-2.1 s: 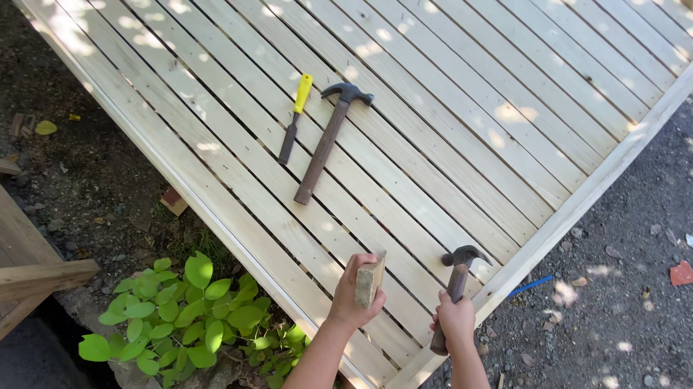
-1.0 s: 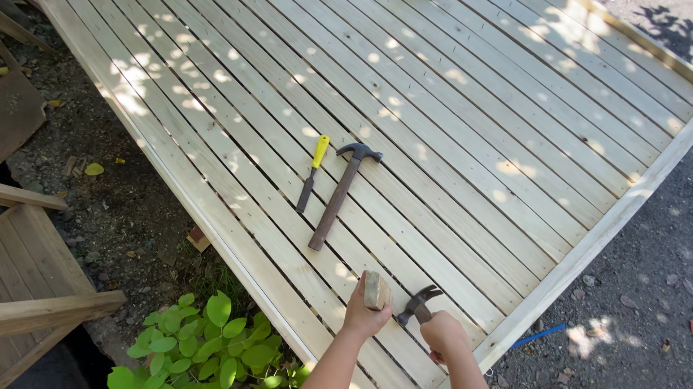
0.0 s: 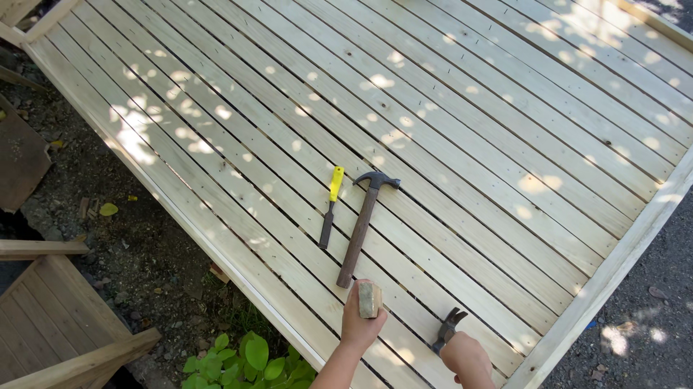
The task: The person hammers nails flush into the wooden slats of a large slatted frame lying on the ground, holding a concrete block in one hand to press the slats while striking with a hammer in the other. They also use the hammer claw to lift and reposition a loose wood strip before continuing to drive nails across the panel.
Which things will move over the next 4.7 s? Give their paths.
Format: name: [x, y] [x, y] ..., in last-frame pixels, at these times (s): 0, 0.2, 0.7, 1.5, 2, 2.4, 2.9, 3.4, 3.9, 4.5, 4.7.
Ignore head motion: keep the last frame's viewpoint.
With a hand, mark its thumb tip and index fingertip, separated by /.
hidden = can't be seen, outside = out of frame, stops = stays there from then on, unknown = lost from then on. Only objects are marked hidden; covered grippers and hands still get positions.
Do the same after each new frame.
claw hammer with wooden handle: [447, 331] [445, 325] [446, 321] [426, 333] [386, 249] [408, 247] [410, 255] [412, 267] [414, 273] [414, 268] [412, 256]
claw hammer with long wooden handle: [362, 227] [362, 227] [362, 227] [362, 227] [362, 227] [362, 227] [362, 227] [362, 227] [362, 227] [348, 249] [317, 252]
yellow-handled chisel: [331, 205] [331, 205] [331, 205] [331, 205] [331, 205] [331, 205] [331, 205] [331, 205] [333, 224] [355, 226] [327, 229]
short wooden block: [369, 299] [341, 293] [347, 295] [305, 264] [269, 243] [348, 230] [330, 202] [308, 154] stops
left hand: [381, 308]/[371, 287] [353, 305]/[342, 282] [353, 302]/[339, 275] [301, 250]/[277, 251] [279, 241]/[265, 243] [352, 227]/[336, 229] [306, 201]/[298, 208] [296, 175]/[299, 184] [345, 222]/[336, 211] [370, 246]/[359, 241] [341, 251]/[333, 245]
right hand: [455, 353]/[453, 356] [444, 346]/[441, 352] [439, 346]/[439, 339] [431, 351]/[428, 337] [394, 267]/[396, 265] [419, 264]/[415, 261] [417, 269]/[420, 271] [410, 284]/[418, 284] [414, 290]/[420, 293] [415, 285]/[419, 285] [408, 273]/[409, 274]

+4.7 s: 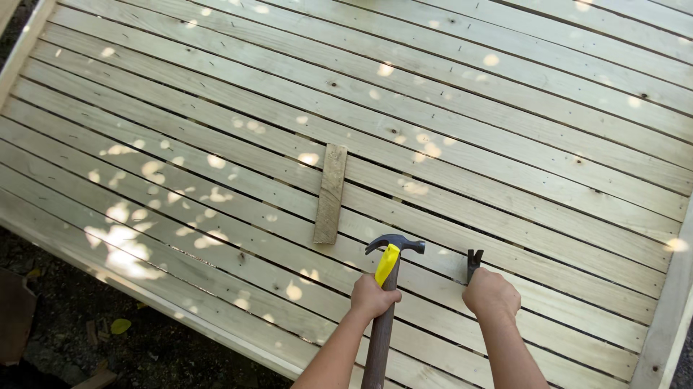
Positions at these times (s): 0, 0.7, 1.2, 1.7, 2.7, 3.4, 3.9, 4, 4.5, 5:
claw hammer with wooden handle: [473, 269] [474, 299] [299, 278] [295, 287] [293, 287] [429, 385] [426, 374] [426, 370] [404, 335] [396, 332]
claw hammer with long wooden handle: [383, 313] [251, 298] [195, 244] [178, 237] [149, 254] stops
yellow-handled chisel: [380, 279] [257, 287] [203, 236] [176, 228] [139, 229] stops
short wooden block: [330, 193] [330, 193] [330, 193] [330, 193] [330, 193] [334, 231] [293, 323] [299, 322] [300, 354] [310, 346]
left hand: [399, 293]/[385, 287] [281, 297]/[270, 287] [230, 251]/[222, 238] [205, 244]/[190, 232] [283, 217]/[280, 197] [333, 264]/[319, 235] [330, 335]/[318, 301] [334, 331]/[318, 298] [295, 373]/[288, 334] [322, 352]/[309, 335]
right hand: [479, 291]/[477, 289] [464, 315]/[476, 313] [306, 301]/[309, 285] [297, 317]/[301, 298] [291, 317]/[296, 297] outside outside outside [412, 374]/[418, 362] [402, 371]/[411, 355]

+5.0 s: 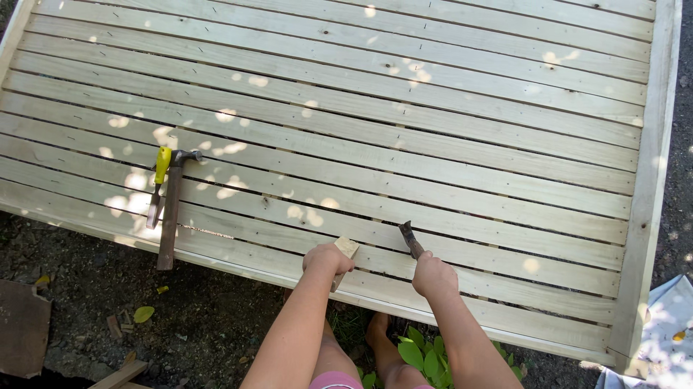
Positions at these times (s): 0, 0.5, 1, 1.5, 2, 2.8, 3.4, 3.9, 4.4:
claw hammer with wooden handle: [414, 244] [414, 245] [411, 244] [438, 269] [424, 266] [407, 270] [408, 287] [386, 284] [394, 273]
short wooden block: [341, 257] [340, 262] [349, 262] [342, 250] [354, 244] [350, 237] [359, 244] [353, 246] [348, 244]
left hand: [351, 269]/[334, 262] [349, 275]/[330, 266] [363, 258]/[348, 259] [361, 231]/[350, 240] [355, 247]/[353, 230] [353, 238]/[351, 223] [353, 246]/[352, 233] [348, 246]/[346, 232] [346, 242]/[343, 228]
right hand: [424, 274]/[430, 261] [425, 275]/[430, 265] [424, 275]/[428, 266] [437, 293]/[447, 300] [425, 308]/[433, 308] [406, 297]/[411, 302] [400, 316]/[402, 317] [377, 299]/[383, 309] [383, 292]/[386, 305]

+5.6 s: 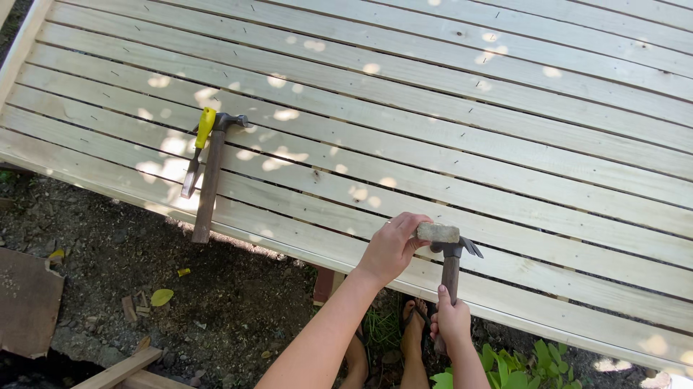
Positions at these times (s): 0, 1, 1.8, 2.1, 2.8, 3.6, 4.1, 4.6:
claw hammer with wooden handle: [450, 274] [454, 282] [456, 280] [455, 262] [452, 239] [443, 256] [447, 258] [450, 250]
short wooden block: [436, 233] [413, 200] [426, 188] [426, 186] [431, 184] [420, 190] [420, 167] [420, 158]
left hand: [427, 238]/[428, 220] [405, 205]/[409, 190] [417, 190]/[417, 174] [415, 190]/[416, 174] [420, 185]/[422, 170] [410, 193]/[412, 178] [411, 173]/[411, 158] [410, 163]/[416, 148]
right hand: [441, 284]/[438, 307] [450, 294]/[444, 317] [443, 296]/[443, 310] [444, 276]/[444, 285] [444, 262]/[443, 274] [439, 267]/[433, 288] [446, 267]/[439, 292] [455, 261]/[448, 287]

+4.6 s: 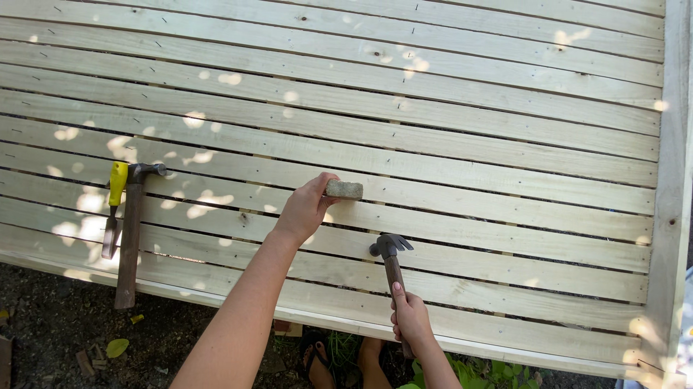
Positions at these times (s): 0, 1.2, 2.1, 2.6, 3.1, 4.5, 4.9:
claw hammer with wooden handle: [393, 270] [400, 210] [397, 251] [410, 244] [391, 249] [409, 237] [409, 271]
short wooden block: [343, 190] [360, 188] [358, 193] [357, 197] [362, 193] [355, 198] [339, 209]
left hand: [333, 195]/[336, 181] [348, 190]/[353, 175] [346, 198]/[347, 182] [348, 203]/[346, 188] [352, 198]/[348, 184] [351, 206]/[345, 188] [334, 214]/[338, 195]
right hand: [398, 283]/[395, 308] [408, 237]/[403, 260] [392, 265]/[388, 278] [407, 266]/[395, 273] [389, 261]/[392, 274] [412, 245]/[405, 269] [408, 290]/[405, 304]

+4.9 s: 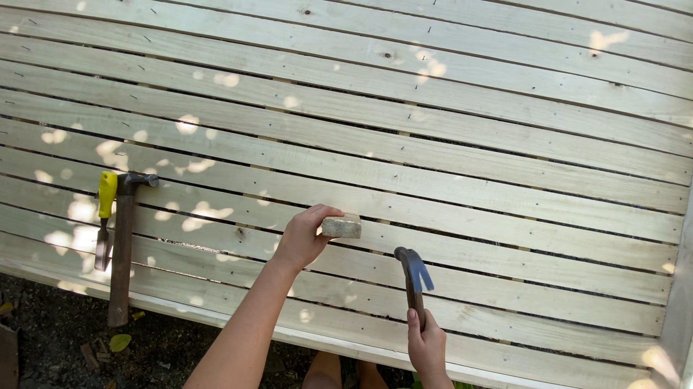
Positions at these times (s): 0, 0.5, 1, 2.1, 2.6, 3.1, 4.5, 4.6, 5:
claw hammer with wooden handle: [414, 287] [397, 303] [440, 280] [420, 272] [359, 246] [437, 255] [393, 234] [403, 225] [424, 215]
short wooden block: [341, 227] [332, 212] [354, 193] [352, 191] [359, 193] [357, 190] [369, 183] stops
left hand: [336, 232]/[341, 213] [331, 220]/[333, 201] [352, 199]/[353, 184] [355, 197]/[351, 184] [344, 197]/[348, 182] [355, 196]/[353, 181] [365, 192]/[355, 176] stops
right hand: [411, 308]/[408, 321] [396, 318]/[390, 338] [433, 304]/[423, 315] [412, 292]/[402, 306] [360, 267]/[365, 275] [428, 273]/[416, 287] [387, 244]/[390, 258] [393, 247]/[395, 255] [415, 235]/[406, 251]

